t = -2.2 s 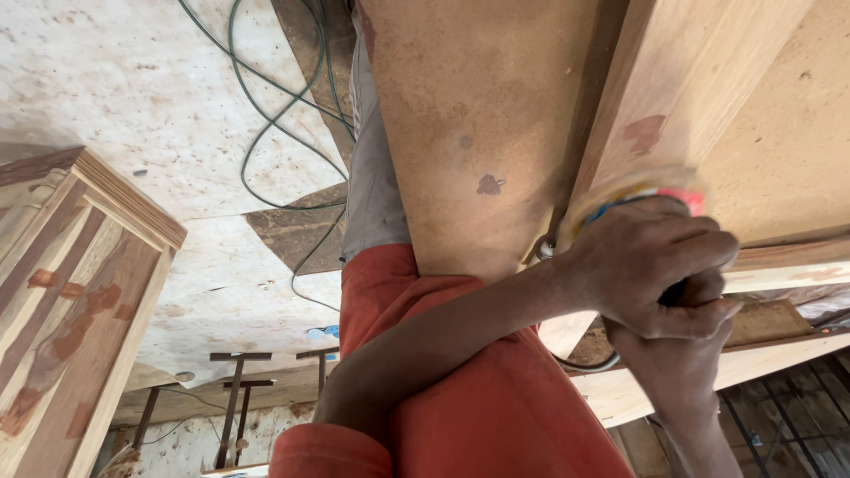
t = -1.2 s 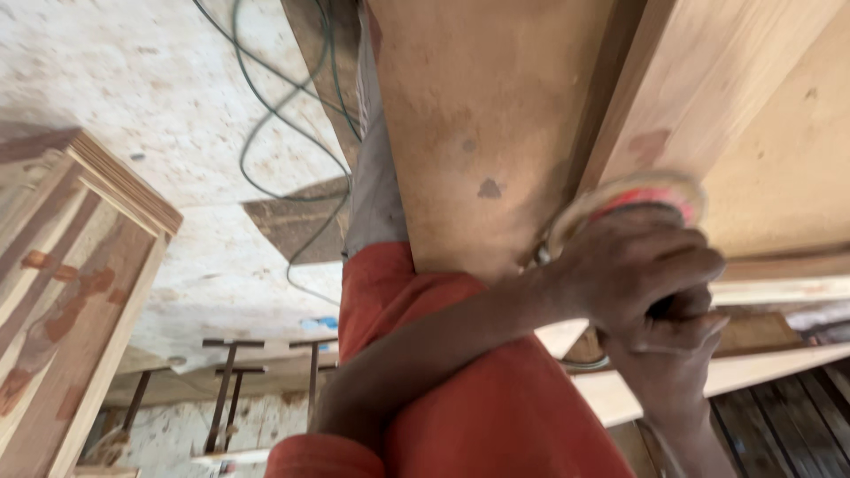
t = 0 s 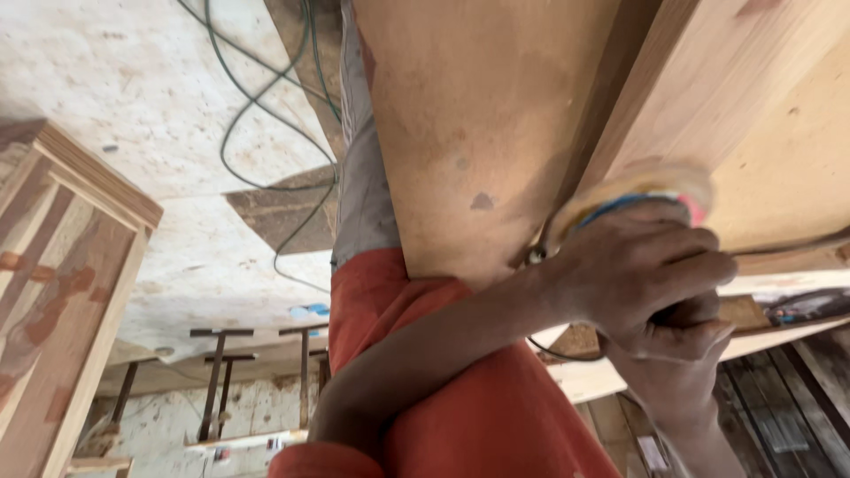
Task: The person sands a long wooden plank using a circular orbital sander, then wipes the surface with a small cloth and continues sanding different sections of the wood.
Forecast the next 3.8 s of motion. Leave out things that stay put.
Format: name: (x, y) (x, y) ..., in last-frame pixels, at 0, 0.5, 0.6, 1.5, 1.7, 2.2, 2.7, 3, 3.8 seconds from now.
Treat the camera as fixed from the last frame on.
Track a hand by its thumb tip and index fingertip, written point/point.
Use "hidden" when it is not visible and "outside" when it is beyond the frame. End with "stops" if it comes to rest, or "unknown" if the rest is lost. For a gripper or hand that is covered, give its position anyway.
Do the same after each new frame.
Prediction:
circular orbital sander: (640, 223) (638, 219) (640, 226) (581, 321) (586, 326) (681, 188) (609, 284) (620, 274) (734, 183)
left hand: (720, 342)/(728, 284) (721, 336)/(723, 283) (725, 333)/(722, 278) (623, 391)/(618, 360) (622, 395)/(619, 359) (746, 314)/(746, 256) (643, 371)/(650, 337) (655, 375)/(673, 337) (789, 373)/(827, 317)
right hand: (614, 307)/(650, 296) (620, 317)/(650, 307) (618, 316)/(649, 308) (555, 362)/(588, 350) (557, 371)/(590, 360) (643, 260)/(682, 259) (583, 333)/(609, 327) (579, 322)/(612, 324) (673, 199)/(771, 183)

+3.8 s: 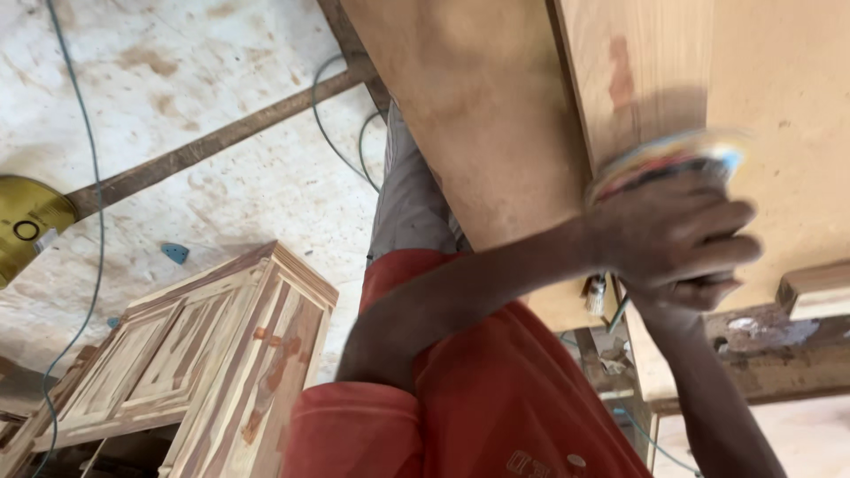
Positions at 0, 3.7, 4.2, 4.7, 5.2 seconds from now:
circular orbital sander: (668, 179) (664, 36) (669, 29) (654, 106) outside
right hand: (648, 198)/(700, 173) (650, 76)/(679, 66) (669, 65)/(689, 57) (643, 131)/(669, 128) outside

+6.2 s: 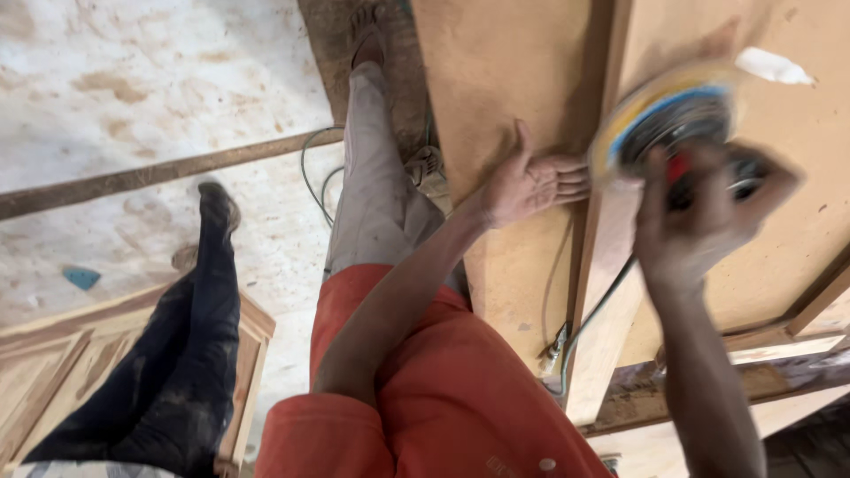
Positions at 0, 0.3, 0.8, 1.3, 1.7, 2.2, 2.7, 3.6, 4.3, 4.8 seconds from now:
circular orbital sander: (675, 137) (699, 91) (715, 109) (711, 86) (714, 94) (683, 90) (683, 76) (723, 5) (659, 130) (712, 99)
left hand: (515, 121)/(590, 154) (528, 125)/(602, 158) (537, 133)/(607, 159) (532, 124)/(604, 145) (534, 125)/(607, 146) (542, 131)/(614, 147) (538, 134)/(610, 140) (530, 125)/(609, 149) (530, 115)/(610, 155) (492, 32)/(618, 45)
right hand: (652, 158)/(674, 165) (683, 124)/(700, 119) (702, 140)/(716, 141) (698, 109)/(712, 128) (700, 117)/(709, 126) (678, 103)/(688, 106) (673, 91)/(681, 104) (704, 59)/(719, 51) (645, 155)/(669, 156) (690, 127)/(726, 115)

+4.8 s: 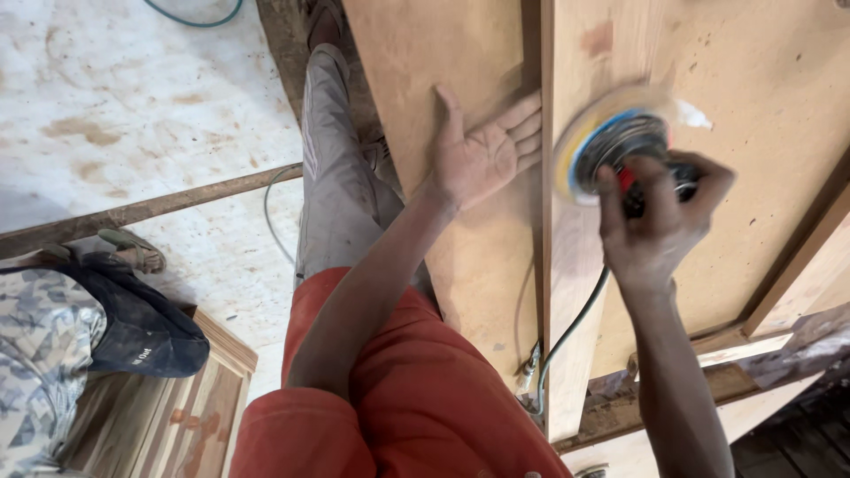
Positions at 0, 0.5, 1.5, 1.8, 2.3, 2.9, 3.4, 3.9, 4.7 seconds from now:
circular orbital sander: (623, 154) (718, 5) (707, 18) (706, 14) (670, 50) (596, 165) outside outside outside
left hand: (439, 94)/(548, 103) (452, 90)/(554, 102) (475, 90)/(562, 104) (467, 95)/(557, 103) (467, 87)/(553, 92) (468, 88)/(563, 98) (468, 86)/(559, 100) (473, 92)/(563, 101) (475, 91)/(564, 100)
right hand: (609, 176)/(634, 167) (699, 40)/(730, 28) (694, 67)/(712, 72) (689, 66)/(711, 58) (666, 63)/(693, 68) (589, 180)/(616, 172) outside outside outside

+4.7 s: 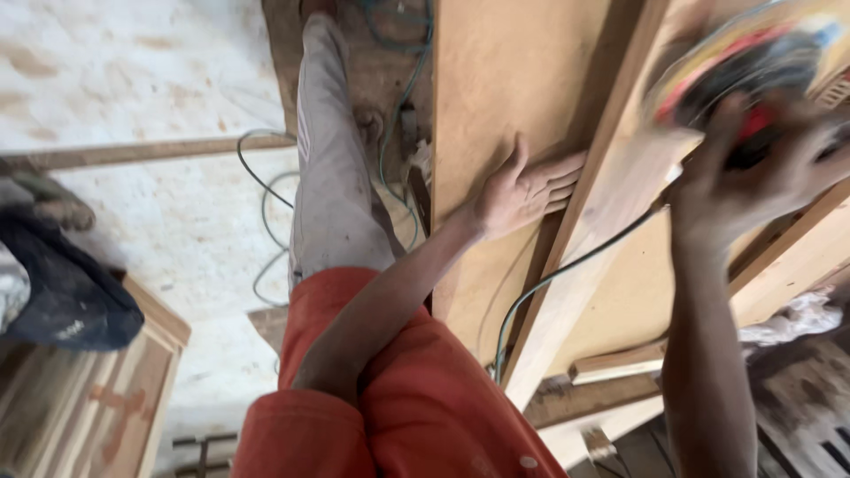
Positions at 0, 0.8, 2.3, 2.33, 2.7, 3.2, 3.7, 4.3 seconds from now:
circular orbital sander: (749, 86) outside outside outside outside outside outside outside
left hand: (523, 138)/(593, 160) outside/(649, 8) outside outside outside outside outside outside
right hand: (731, 123)/(750, 119) outside outside outside outside outside outside outside

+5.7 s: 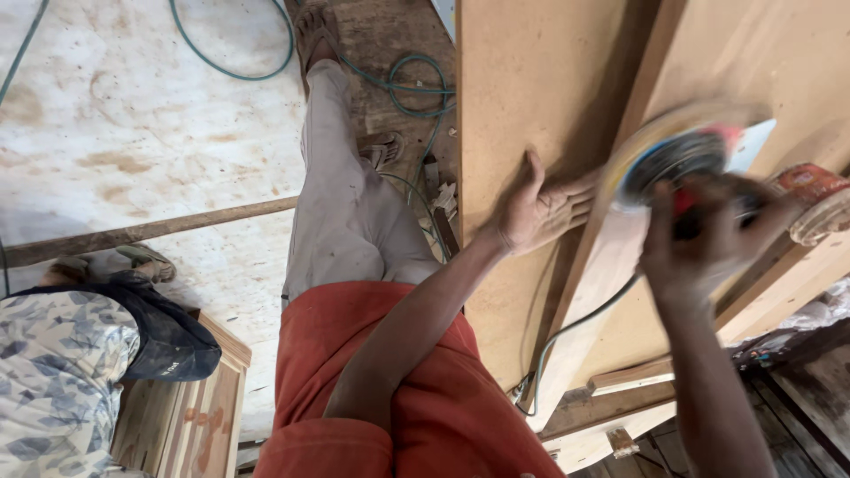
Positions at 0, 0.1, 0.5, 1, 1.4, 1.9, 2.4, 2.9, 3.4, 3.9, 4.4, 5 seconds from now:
circular orbital sander: (677, 167) (707, 137) (675, 188) (627, 251) (680, 165) outside outside outside outside outside outside outside
left hand: (526, 150)/(613, 169) (527, 156)/(612, 178) (533, 152)/(618, 165) (524, 144)/(613, 150) outside outside outside outside outside outside outside outside
right hand: (660, 187)/(685, 190) (686, 176)/(710, 171) (664, 210)/(680, 214) (622, 259)/(647, 263) (658, 189)/(694, 180) outside outside outside outside outside outside outside

